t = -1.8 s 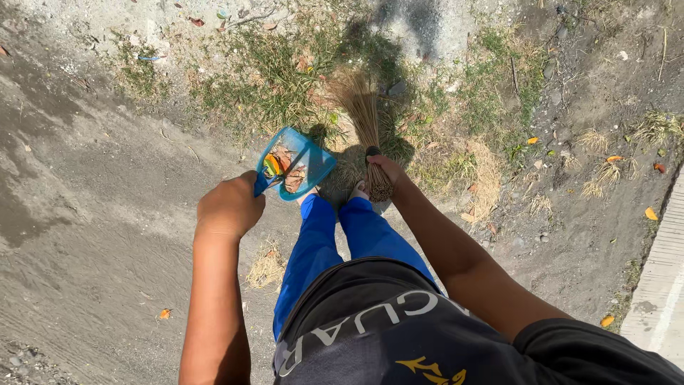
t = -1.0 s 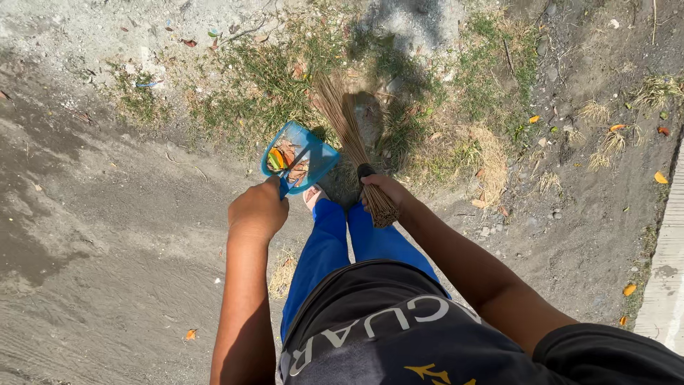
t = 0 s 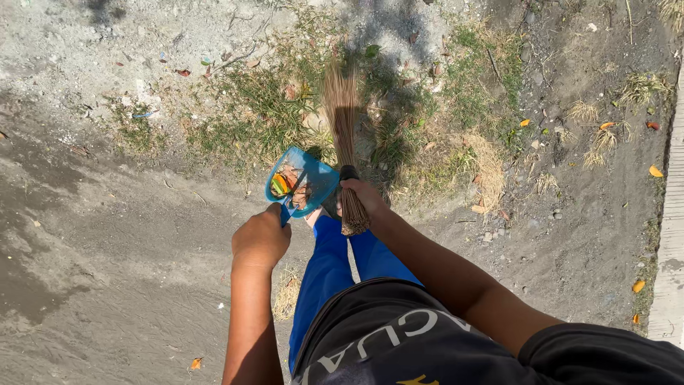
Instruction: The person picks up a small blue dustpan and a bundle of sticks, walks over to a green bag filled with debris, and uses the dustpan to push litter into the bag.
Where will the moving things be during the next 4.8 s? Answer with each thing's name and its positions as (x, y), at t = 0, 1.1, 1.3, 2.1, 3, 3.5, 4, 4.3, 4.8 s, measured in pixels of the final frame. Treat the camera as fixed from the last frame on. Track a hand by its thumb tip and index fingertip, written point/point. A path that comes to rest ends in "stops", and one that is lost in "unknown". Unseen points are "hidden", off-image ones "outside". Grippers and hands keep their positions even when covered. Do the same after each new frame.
blue long-handled dustpan: (299, 182) (304, 178) (310, 183) (348, 191) (375, 148) (407, 107) (399, 96) (396, 90) (396, 92)
stick bundle broom: (346, 150) (346, 162) (373, 165) (399, 209) (455, 156) (483, 111) (474, 120) (443, 90) (487, 100)
left hand: (284, 227)/(277, 216) (286, 224)/(279, 215) (290, 227)/(283, 217) (322, 224)/(316, 212) (346, 163)/(337, 152) (400, 92)/(395, 87) (395, 83)/(386, 75) (387, 87)/(382, 80) (386, 87)/(380, 80)
right hand: (343, 180)/(342, 187) (359, 185)/(357, 194) (371, 185)/(369, 195) (385, 212)/(381, 216) (443, 187)/(446, 181) (469, 139)/(468, 139) (507, 151)/(496, 138) (452, 123)/(453, 112) (505, 127)/(503, 122)

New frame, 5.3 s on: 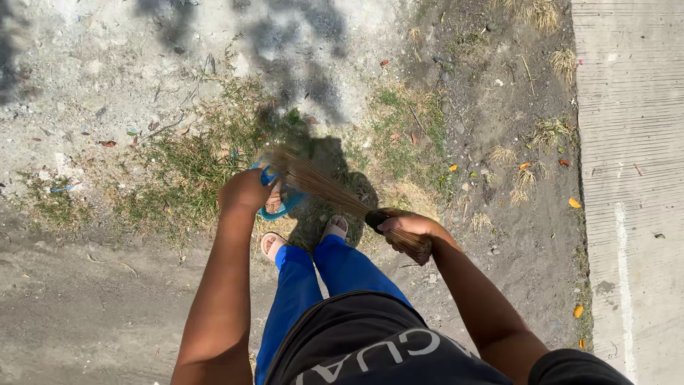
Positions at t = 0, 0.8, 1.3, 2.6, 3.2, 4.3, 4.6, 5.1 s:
blue long-handled dustpan: (279, 192) (268, 193) (268, 188) (266, 204) (202, 229) (184, 250) (192, 249) (188, 255)
stick bundle broom: (348, 203) (340, 192) (323, 216) (318, 239) (314, 165) (258, 227) (276, 223) (274, 236)
left hand: (271, 185)/(263, 181) (256, 185)/(251, 180) (257, 189)/(253, 182) (267, 212)/(270, 202) (190, 267)/(183, 249) (160, 259)/(158, 251) (162, 251)/(163, 243) (166, 257)/(165, 246)
right hand: (382, 226)/(374, 214) (375, 219)/(368, 198) (353, 234)/(348, 219) (339, 253)/(338, 261) (327, 194)/(328, 184) (280, 235)/(286, 233) (306, 241)/(308, 224) (307, 242)/(306, 231)

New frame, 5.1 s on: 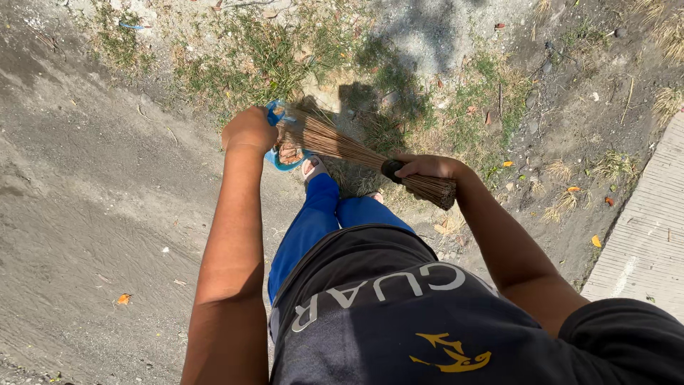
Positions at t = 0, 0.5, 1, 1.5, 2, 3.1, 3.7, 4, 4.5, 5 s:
blue long-handled dustpan: (287, 139) (287, 140) (273, 151) (271, 133) (390, 8) outside outside outside outside outside
stick bundle broom: (363, 155) (351, 126) (374, 132) (339, 163) (450, 81) outside outside outside outside outside
left hand: (270, 132)/(268, 121) (252, 147)/(250, 139) (248, 152)/(246, 142) (247, 167)/(241, 149) (324, 86)/(324, 57) outside outside outside outside outside
right hand: (399, 173)/(391, 163) (367, 153)/(371, 136) (389, 161)/(388, 150) (375, 184)/(368, 163) (472, 137)/(467, 112) outside outside outside outside outside

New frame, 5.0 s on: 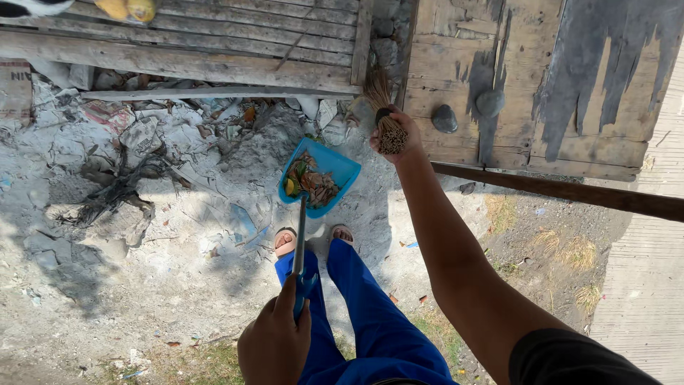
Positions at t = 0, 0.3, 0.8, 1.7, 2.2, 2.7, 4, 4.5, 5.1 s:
blue long-handled dustpan: (316, 178) (311, 170) (306, 175) (288, 204) (286, 224) (281, 251) (262, 266) (268, 272) (281, 292)
stick bundle broom: (383, 109) (374, 154) (377, 107) (363, 176) (327, 167) (361, 189) (386, 209) (355, 236) (378, 287)
left hand: (306, 304)/(290, 271) (293, 297)/(282, 261) (284, 302)/(275, 263) (290, 318)/(277, 284) (294, 330)/(280, 299) (291, 342)/(276, 315) (269, 309)/(264, 292) (248, 292)/(244, 272) (253, 306)/(252, 284)
right hand: (394, 118)/(390, 108) (392, 157)/(383, 160) (388, 115)/(377, 119) (382, 189)/(376, 184) (359, 176)/(346, 181) (392, 198)/(382, 190) (415, 214)/(401, 205) (377, 253)/(368, 238) (390, 320)/(384, 295)

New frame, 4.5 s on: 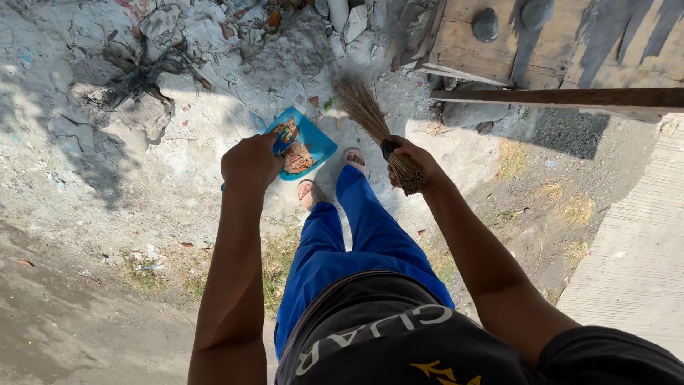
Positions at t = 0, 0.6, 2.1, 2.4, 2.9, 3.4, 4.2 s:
blue long-handled dustpan: (298, 144) (308, 166) (299, 188) (283, 209) (276, 220) (268, 231) (252, 286)
stick bundle broom: (378, 133) (396, 180) (393, 158) (388, 143) (367, 202) (333, 204) (314, 240)
left hand: (278, 160)/(275, 142) (282, 173)/(282, 155) (271, 222)/(268, 198) (261, 229)/(257, 212) (260, 234)/(257, 214) (253, 245)/(251, 224) (241, 310)/(235, 291)
right hand: (399, 148)/(390, 137) (404, 209)/(399, 190) (421, 176)/(414, 161) (392, 159)/(394, 163) (404, 220)/(398, 213) (359, 226)/(354, 206) (341, 254)/(338, 238)

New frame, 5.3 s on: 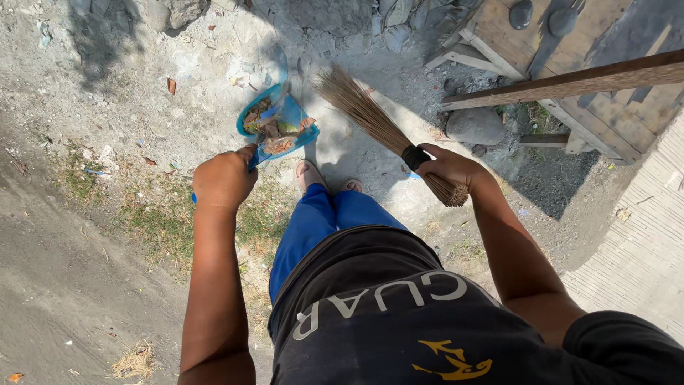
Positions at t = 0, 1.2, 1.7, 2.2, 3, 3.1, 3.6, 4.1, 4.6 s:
blue long-handled dustpan: (276, 125) (295, 172) (272, 182) (241, 187) (21, 124) (14, 116) outside outside outside
stick bundle broom: (390, 134) (381, 170) (365, 140) (323, 159) (159, 102) (138, 124) (84, 119) outside outside
left hand: (251, 170)/(253, 148) (265, 187)/(264, 169) (242, 196)/(241, 178) (199, 213)/(190, 197) outside outside outside outside outside
right hand: (418, 172)/(414, 151) (391, 190)/(391, 187) (378, 171)/(378, 159) (360, 184)/(352, 164) (169, 131)/(181, 123) (154, 146)/(165, 137) (108, 151)/(131, 127) (14, 66)/(43, 44) outside

